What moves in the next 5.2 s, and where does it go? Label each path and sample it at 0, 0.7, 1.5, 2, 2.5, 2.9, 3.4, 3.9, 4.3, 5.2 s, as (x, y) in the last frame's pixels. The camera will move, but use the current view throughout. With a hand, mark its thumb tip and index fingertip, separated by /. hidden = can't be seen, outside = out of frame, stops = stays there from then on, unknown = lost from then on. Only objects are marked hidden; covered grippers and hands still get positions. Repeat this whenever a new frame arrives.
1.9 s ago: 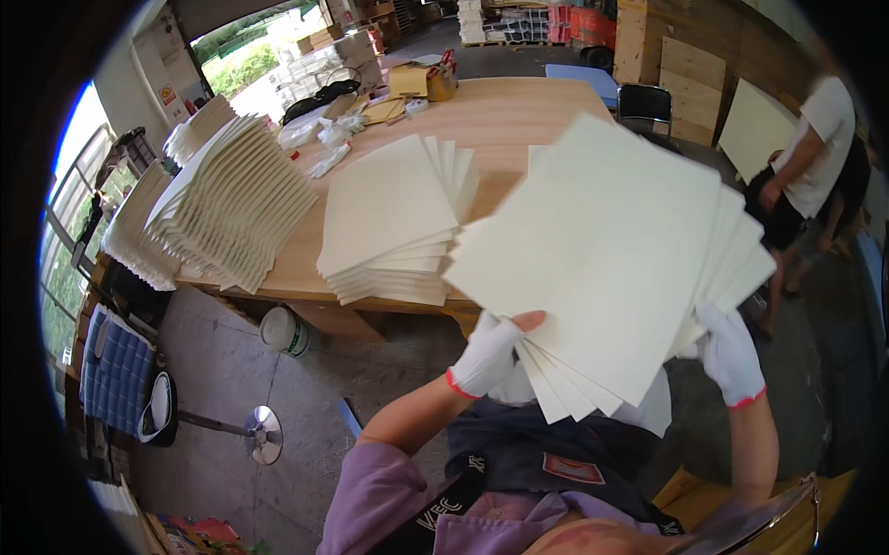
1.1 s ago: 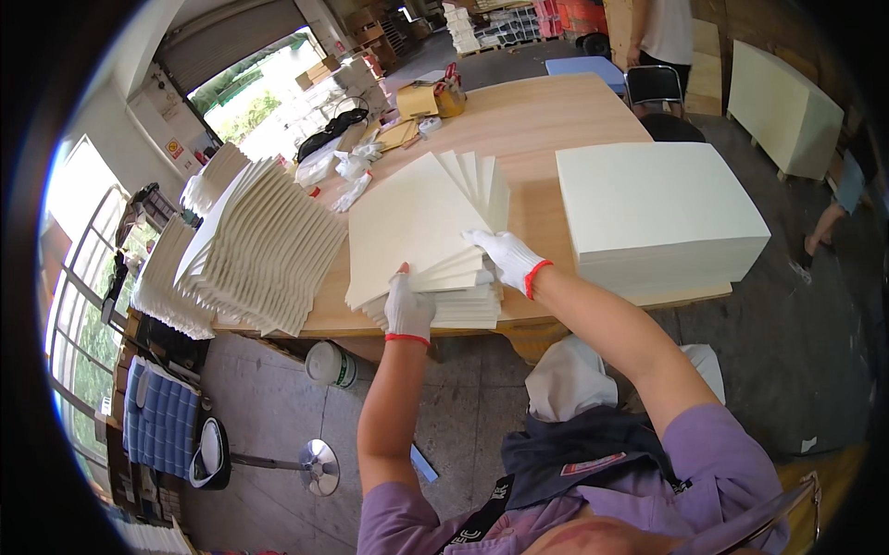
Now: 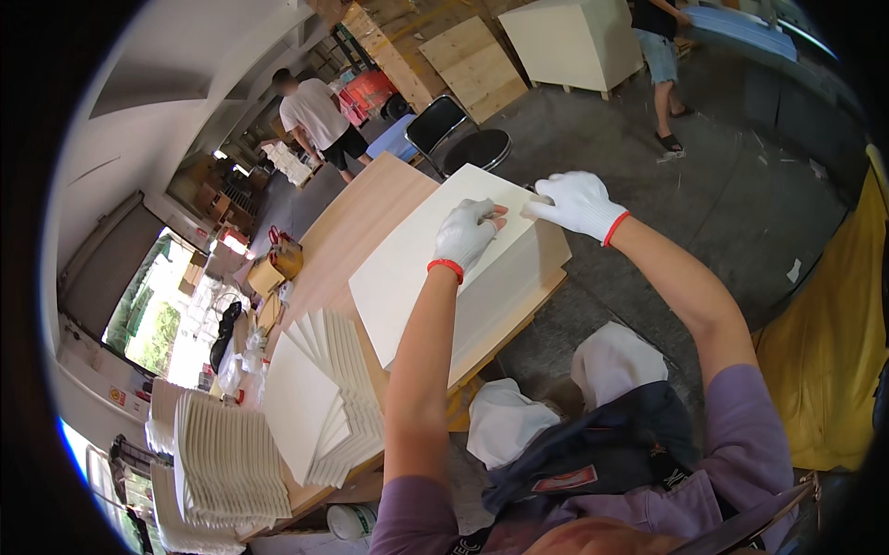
left hand: (497, 223)/(499, 216) (510, 229)/(504, 209) (511, 231)/(508, 209) (512, 231)/(507, 213) (513, 227)/(508, 208) (515, 233)/(510, 211) (507, 233)/(513, 205) (512, 228)/(510, 207) (506, 220)/(509, 202) (517, 229)/(514, 211)
right hand: (523, 209)/(550, 202) (521, 179)/(528, 192) (523, 181)/(533, 194) (524, 181)/(533, 193) (524, 183)/(535, 194) (525, 183)/(535, 193) (534, 215)/(554, 209) (526, 183)/(535, 196) (528, 184)/(531, 195) (529, 184)/(540, 198)

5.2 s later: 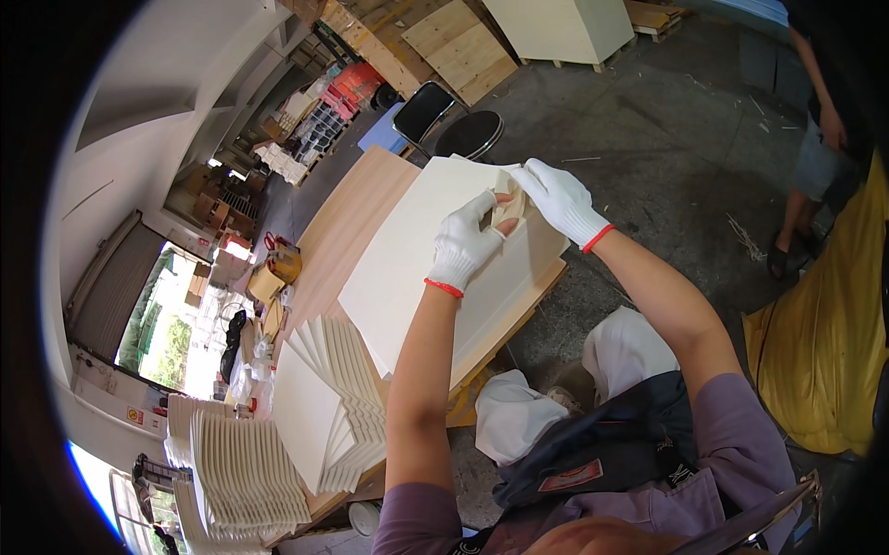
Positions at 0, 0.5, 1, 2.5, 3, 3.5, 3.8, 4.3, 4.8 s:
right hand: (518, 170)/(533, 184) (519, 172)/(531, 183) (519, 172)/(534, 183) (515, 171)/(528, 184) (514, 171)/(527, 186) (515, 172)/(529, 185) (517, 171)/(530, 184) (533, 180)/(552, 186) (510, 189)/(524, 186)

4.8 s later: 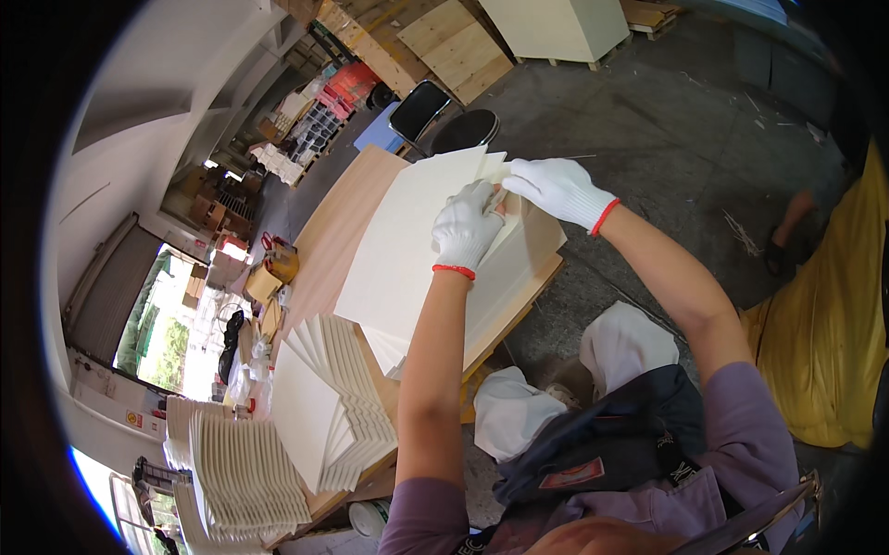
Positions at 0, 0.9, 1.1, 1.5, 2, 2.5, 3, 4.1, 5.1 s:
fanned bunch of cream paper sheets: (410, 243) (412, 242) (412, 241) (412, 242) (413, 241) (411, 242) (413, 252) (238, 382) (303, 401)
left hand: (499, 206)/(493, 189) (510, 217)/(505, 199) (508, 214)/(505, 198) (511, 219)/(507, 201) (505, 213)/(507, 196) (506, 224)/(511, 193) (472, 324)/(468, 313) (290, 449)/(275, 436) (355, 483)/(348, 466)
right hand: (507, 185)/(520, 182) (516, 171)/(522, 179) (517, 170)/(522, 180) (519, 170)/(524, 179) (517, 171)/(527, 183) (517, 167)/(530, 175) (458, 234)/(456, 232) (304, 403)/(308, 395) (474, 440)/(473, 437)

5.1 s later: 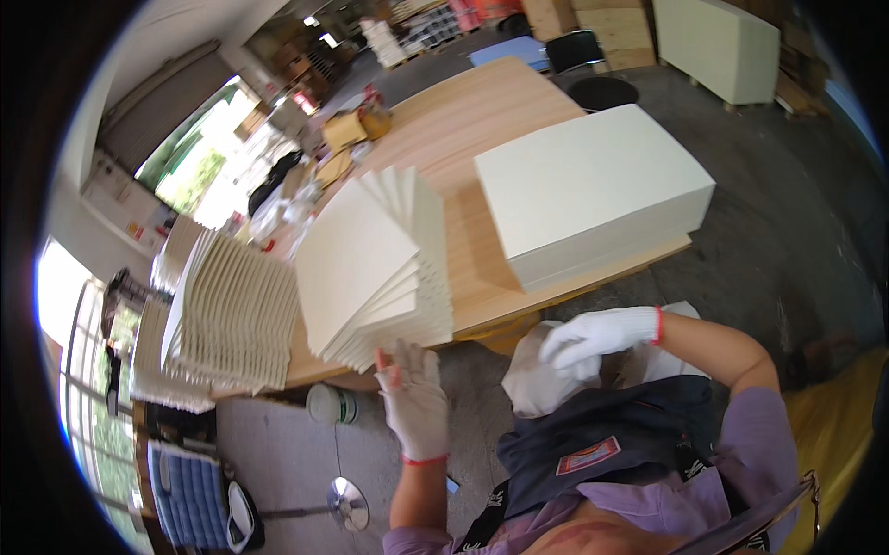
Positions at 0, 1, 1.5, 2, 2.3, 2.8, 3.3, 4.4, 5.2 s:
fanned bunch of cream paper sheets: (589, 173) (589, 173) (567, 169) (568, 171) (566, 171) (568, 172) (568, 171) (567, 172) (559, 166)
left hand: (388, 367)/(381, 345) (545, 221)/(530, 205) (648, 173)/(651, 168) (658, 181)/(658, 166) (660, 184)/(656, 161) (657, 176)/(662, 157) (658, 177)/(660, 160) (663, 191)/(659, 171) (657, 173)/(661, 155)
right hand: (556, 367)/(546, 364) (702, 173)/(706, 192) (675, 162)/(691, 166) (692, 146)/(685, 164) (691, 148)/(684, 165) (687, 150)/(684, 165) (688, 150)/(684, 166) (687, 151)/(685, 165) (683, 162)/(686, 165)

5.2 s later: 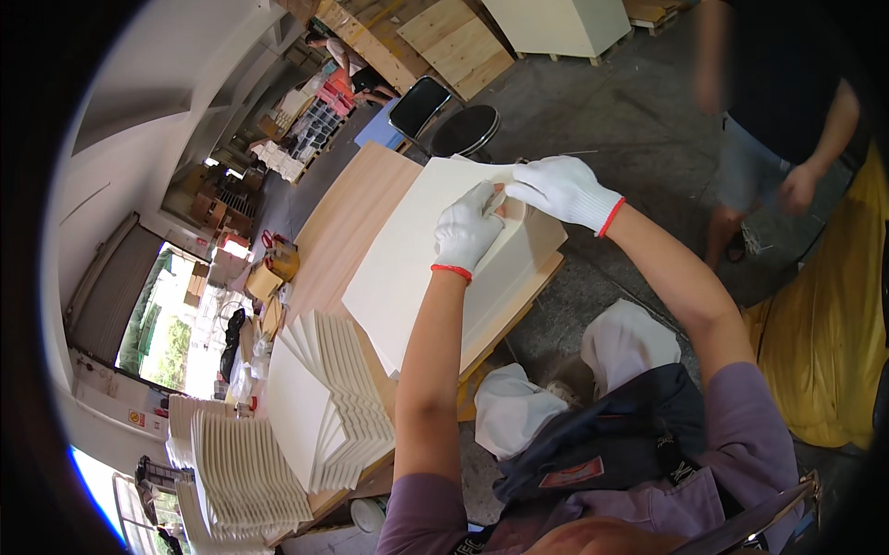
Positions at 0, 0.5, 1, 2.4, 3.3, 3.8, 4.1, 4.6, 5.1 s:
left hand: (500, 210)/(498, 188) (509, 223)/(502, 204) (504, 222)/(503, 203) (496, 211)/(503, 195) (509, 229)/(513, 199) (502, 216)/(497, 198) (504, 214)/(498, 197) (514, 221)/(507, 201) (511, 220)/(509, 201)
right hand: (511, 189)/(524, 184) (518, 169)/(527, 186) (516, 172)/(531, 186) (517, 173)/(526, 186) (519, 174)/(529, 185) (527, 206)/(548, 196) (518, 194)/(534, 185) (521, 173)/(529, 187) (520, 174)/(527, 186)

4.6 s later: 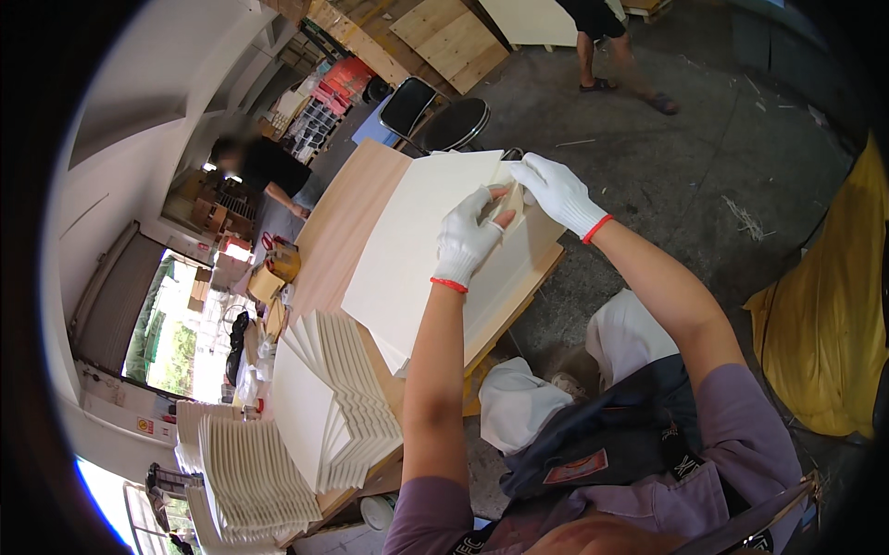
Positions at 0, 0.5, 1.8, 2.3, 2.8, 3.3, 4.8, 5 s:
right hand: (514, 166)/(523, 180) (513, 166)/(521, 178) (513, 167)/(525, 181) (530, 156)/(546, 170) (515, 196)/(530, 182) (514, 169)/(514, 178) (513, 169)/(523, 182) (514, 170)/(524, 184)

